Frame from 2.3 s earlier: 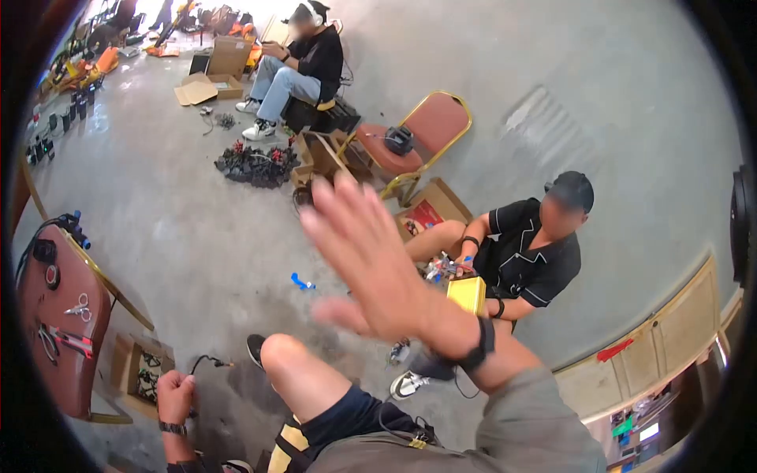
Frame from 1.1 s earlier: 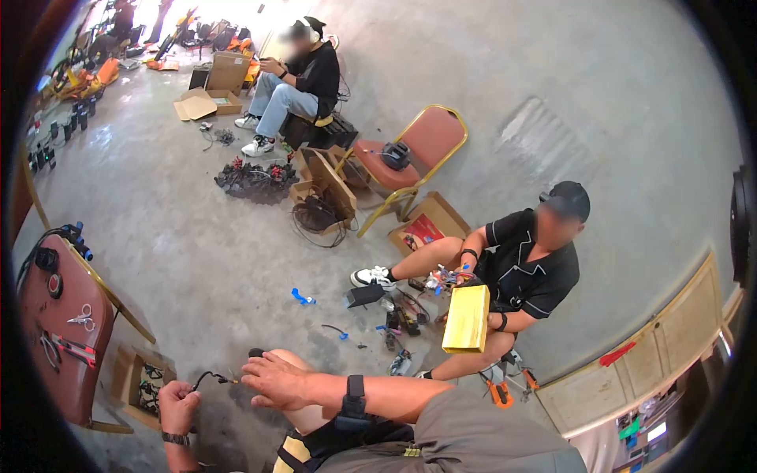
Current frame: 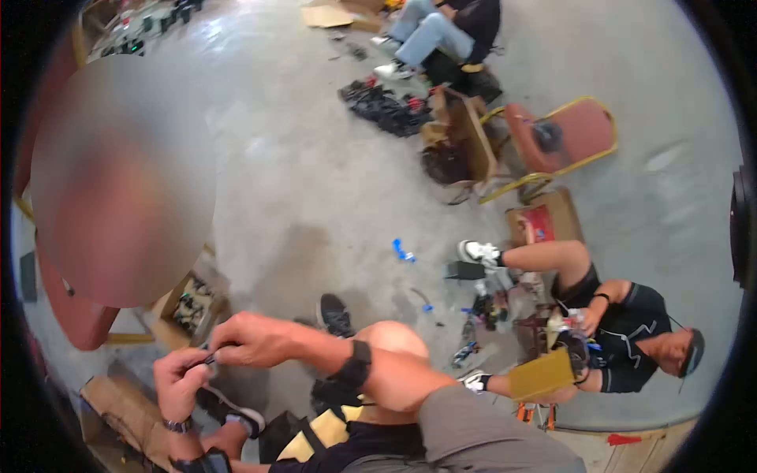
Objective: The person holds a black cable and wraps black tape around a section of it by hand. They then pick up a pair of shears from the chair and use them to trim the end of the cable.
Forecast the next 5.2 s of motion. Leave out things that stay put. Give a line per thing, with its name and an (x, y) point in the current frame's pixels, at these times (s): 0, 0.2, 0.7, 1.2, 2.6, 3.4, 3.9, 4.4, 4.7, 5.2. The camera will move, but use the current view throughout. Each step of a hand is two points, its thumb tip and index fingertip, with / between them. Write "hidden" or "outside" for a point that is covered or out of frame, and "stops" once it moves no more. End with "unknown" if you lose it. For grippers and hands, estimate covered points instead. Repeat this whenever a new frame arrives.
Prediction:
short black cable with connectors: (209, 356) (219, 356) (215, 351) (220, 349) (225, 362) (221, 353) (217, 348) (220, 352) (222, 358) (223, 352)
left hand: (206, 369)/(207, 357) (212, 367)/(212, 357) (206, 362)/(211, 356) (216, 362)/(220, 355) (231, 372)/(226, 374) (223, 360)/(221, 359) (216, 358)/(221, 357) (217, 356)/(225, 357) (223, 364)/(226, 365) (222, 360)/(220, 357)
right hand: (222, 358)/(222, 355) (233, 356)/(226, 352) (226, 355)/(223, 346) (228, 350)/(228, 345) (234, 359)/(241, 352) (226, 362)/(232, 352) (227, 351)/(230, 341) (231, 352)/(233, 342) (234, 360)/(238, 350) (229, 358)/(236, 350)

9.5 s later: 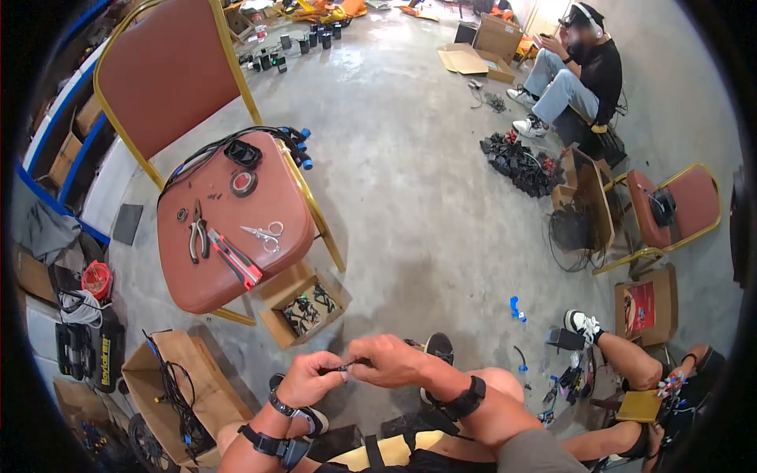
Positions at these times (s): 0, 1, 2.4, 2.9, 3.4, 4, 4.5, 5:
short black cable with connectors: (345, 367) (344, 369) (344, 369) (407, 340) (409, 350) (416, 361) (347, 386) (340, 364)
left hand: (345, 377)/(344, 371) (347, 376)/(347, 378) (348, 376)/(351, 374) (351, 390)/(353, 384) (358, 389)/(358, 379) (364, 382)/(366, 380) (358, 391)/(357, 386) (343, 373)/(346, 363)

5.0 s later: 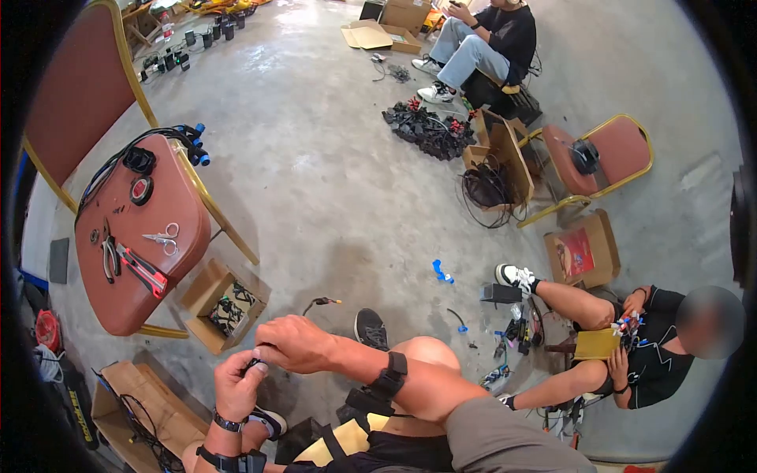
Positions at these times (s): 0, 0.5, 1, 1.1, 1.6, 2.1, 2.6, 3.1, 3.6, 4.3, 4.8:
short black cable with connectors: (257, 358) (254, 357) (254, 359) (251, 357) (253, 346) (250, 350) (250, 354) (239, 332) (197, 329) (205, 342) (235, 350)
left hand: (263, 367)/(263, 357) (260, 363)/(260, 355) (258, 364)/(253, 355) (257, 364)/(253, 356) (247, 357)/(243, 348) (248, 360)/(246, 350) (252, 361)/(252, 365) (239, 348)/(252, 352) (203, 351)/(222, 356) (196, 364)/(211, 353) (233, 363)/(243, 352)
right hand: (262, 351)/(269, 343) (260, 353)/(270, 345) (264, 356)/(268, 349) (261, 351)/(267, 346) (268, 345)/(258, 340) (262, 352)/(256, 345) (255, 355)/(253, 347) (244, 335)/(233, 315) (167, 251)/(165, 240) (204, 305)/(206, 310) (249, 313)/(244, 320)

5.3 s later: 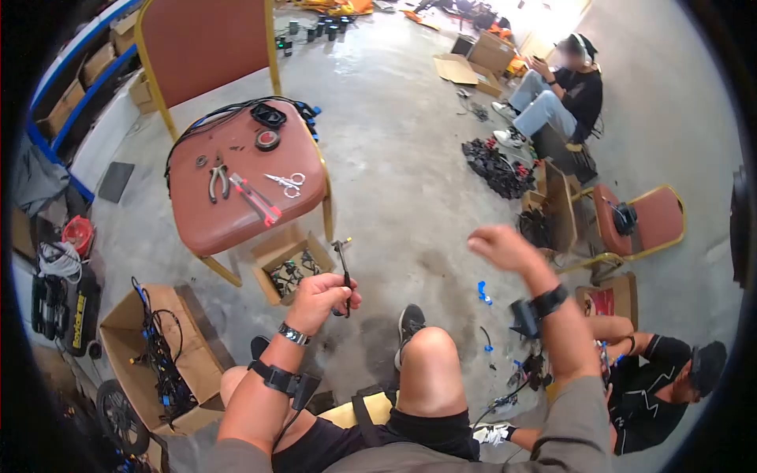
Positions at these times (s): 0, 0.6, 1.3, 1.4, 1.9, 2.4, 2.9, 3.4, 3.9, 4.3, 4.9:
short black cable with connectors: (348, 284) (340, 280) (357, 280) (355, 281) (353, 280) (341, 272) (340, 272) (338, 276) (334, 283) (330, 284) (338, 271)
left hand: (345, 290)/(354, 286) (335, 297)/(349, 297) (351, 291)/(367, 287) (350, 293)/(367, 289) (349, 292)/(365, 286) (337, 274)/(346, 271) (337, 276)/(342, 273) (336, 280)/(335, 286) (331, 285)/(328, 291) (327, 287)/(325, 293) (330, 268)/(337, 270)
right hand: (471, 244)/(472, 242) (338, 260)/(329, 272) (349, 256)/(343, 270) (348, 260)/(346, 274) (345, 260)/(340, 275) (350, 254)/(337, 261) (351, 271)/(345, 275) (348, 281)/(347, 277) (346, 285)/(350, 283) (341, 288)/(348, 286) (350, 274)/(349, 275)

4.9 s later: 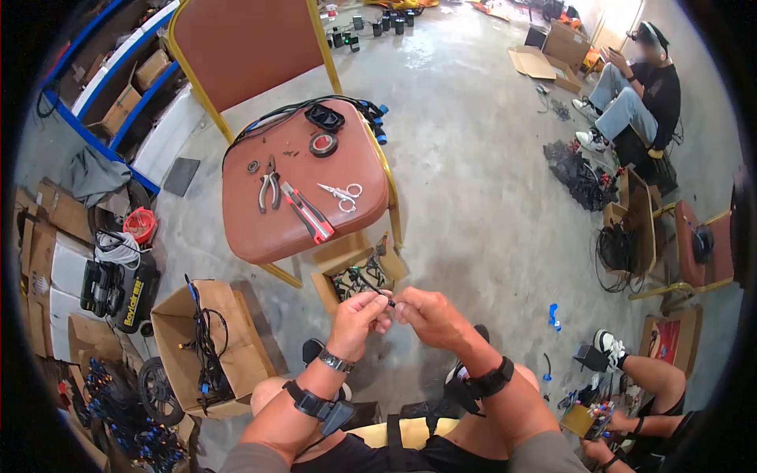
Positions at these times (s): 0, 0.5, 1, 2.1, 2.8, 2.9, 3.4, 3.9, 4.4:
short black cable with connectors: (389, 302) (385, 286) (414, 275) (402, 269) (403, 270) (403, 269) (401, 268) (407, 274) (397, 290)
left hand: (381, 298)/(389, 299) (385, 289)/(395, 283) (408, 294)/(419, 298) (395, 281)/(397, 277) (397, 283)/(398, 285) (395, 283)/(397, 283) (390, 272)/(397, 278) (400, 295)/(401, 291) (380, 306)/(381, 297)
right hand: (402, 307)/(401, 307) (413, 299)/(412, 295) (415, 257)/(400, 266) (408, 270)/(402, 248) (408, 271)/(400, 249) (408, 269)/(401, 246) (407, 263)/(397, 249) (432, 250)/(423, 238) (426, 282)/(418, 262)

